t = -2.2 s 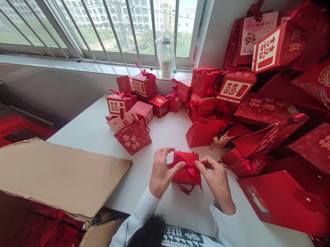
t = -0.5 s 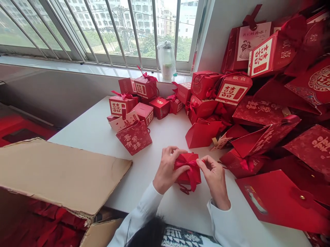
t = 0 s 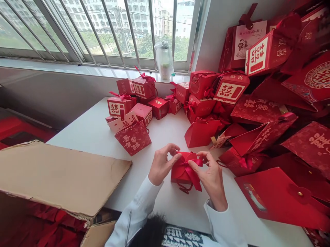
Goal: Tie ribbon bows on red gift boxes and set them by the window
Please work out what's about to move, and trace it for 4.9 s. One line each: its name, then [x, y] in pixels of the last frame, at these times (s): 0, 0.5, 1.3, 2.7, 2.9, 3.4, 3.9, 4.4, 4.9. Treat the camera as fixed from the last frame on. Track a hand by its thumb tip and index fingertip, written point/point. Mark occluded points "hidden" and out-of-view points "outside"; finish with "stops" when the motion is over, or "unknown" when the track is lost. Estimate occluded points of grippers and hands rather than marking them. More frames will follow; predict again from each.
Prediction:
left hand: [180, 153]/[180, 152] [181, 150]/[182, 142] [183, 146]/[182, 140] [181, 141]/[180, 139] [179, 145]/[179, 149] [184, 148]/[182, 153] [183, 148]/[182, 153] [182, 149]/[181, 154] [184, 164]/[188, 163]
right hand: [190, 160]/[195, 157] [185, 161]/[186, 163] [186, 162]/[185, 164] [186, 163]/[185, 165] [193, 161]/[192, 159] [192, 161]/[195, 165] [193, 158]/[196, 155] [193, 158]/[200, 154] [194, 158]/[198, 154]

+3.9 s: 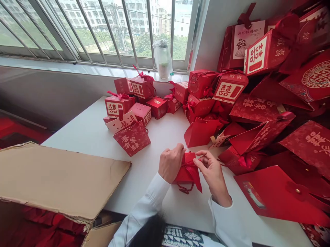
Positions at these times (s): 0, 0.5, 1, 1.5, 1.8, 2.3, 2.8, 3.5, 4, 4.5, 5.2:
left hand: [183, 148]/[182, 153] [183, 149]/[182, 154] [185, 164]/[189, 163] [183, 170]/[187, 179] [177, 166]/[181, 170] [184, 156]/[181, 144] [178, 155]/[177, 145] stops
right hand: [194, 158]/[196, 155] [194, 158]/[200, 154] [194, 158]/[199, 154] [194, 158]/[197, 153] [197, 157]/[201, 152] [185, 178]/[186, 171] [192, 170]/[195, 167] [187, 171]/[190, 172] [190, 170]/[185, 169] [200, 176]/[188, 171] [191, 172]/[182, 169]

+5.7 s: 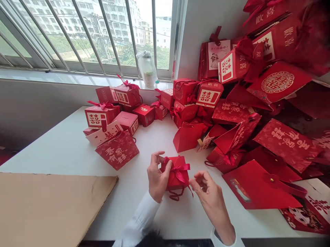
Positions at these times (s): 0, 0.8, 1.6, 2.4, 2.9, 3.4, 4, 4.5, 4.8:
left hand: [169, 160]/[165, 154] [169, 161]/[165, 154] [176, 166]/[167, 153] [176, 168]/[165, 152] [178, 167]/[167, 152] [168, 158]/[167, 160] [171, 156]/[173, 161] stops
right hand: [190, 179]/[194, 181] [185, 193]/[190, 179] [184, 168]/[186, 171] [185, 166]/[187, 171] [186, 165]/[188, 171] [183, 167]/[185, 170] [177, 167]/[180, 167] [174, 168]/[174, 171] [175, 169]/[173, 173]

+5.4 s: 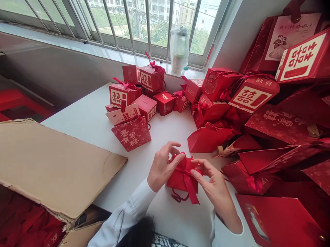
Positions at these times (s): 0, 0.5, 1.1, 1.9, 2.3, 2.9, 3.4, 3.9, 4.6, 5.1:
left hand: [183, 154]/[182, 149] [171, 162]/[167, 171] [167, 167]/[164, 166] [178, 156]/[175, 150] [180, 155]/[179, 159] [181, 153]/[179, 158] [190, 164]/[182, 155] [192, 172]/[183, 152] [183, 159]/[181, 158] [180, 155]/[182, 162]
right hand: [192, 169]/[190, 164] [194, 169]/[194, 161] [194, 168]/[199, 158] [196, 167]/[201, 157] [197, 167]/[200, 157] [197, 166]/[202, 157] [197, 166]/[202, 159] stops

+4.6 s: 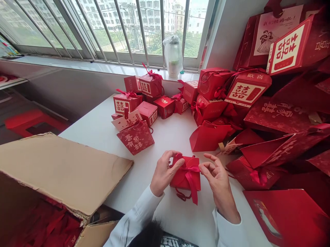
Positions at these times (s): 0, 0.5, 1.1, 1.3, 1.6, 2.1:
left hand: [183, 157]/[182, 156] [180, 153]/[183, 160] [179, 153]/[182, 161] [179, 152]/[182, 160] [179, 150]/[183, 158] [182, 152]/[184, 159]

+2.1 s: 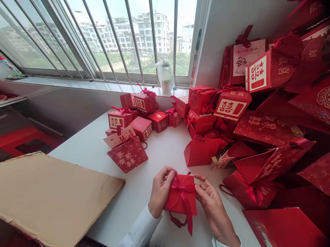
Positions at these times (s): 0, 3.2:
small red gift box with ribbon bow: [181, 195] outside
left hand: [175, 169]/[178, 176] outside

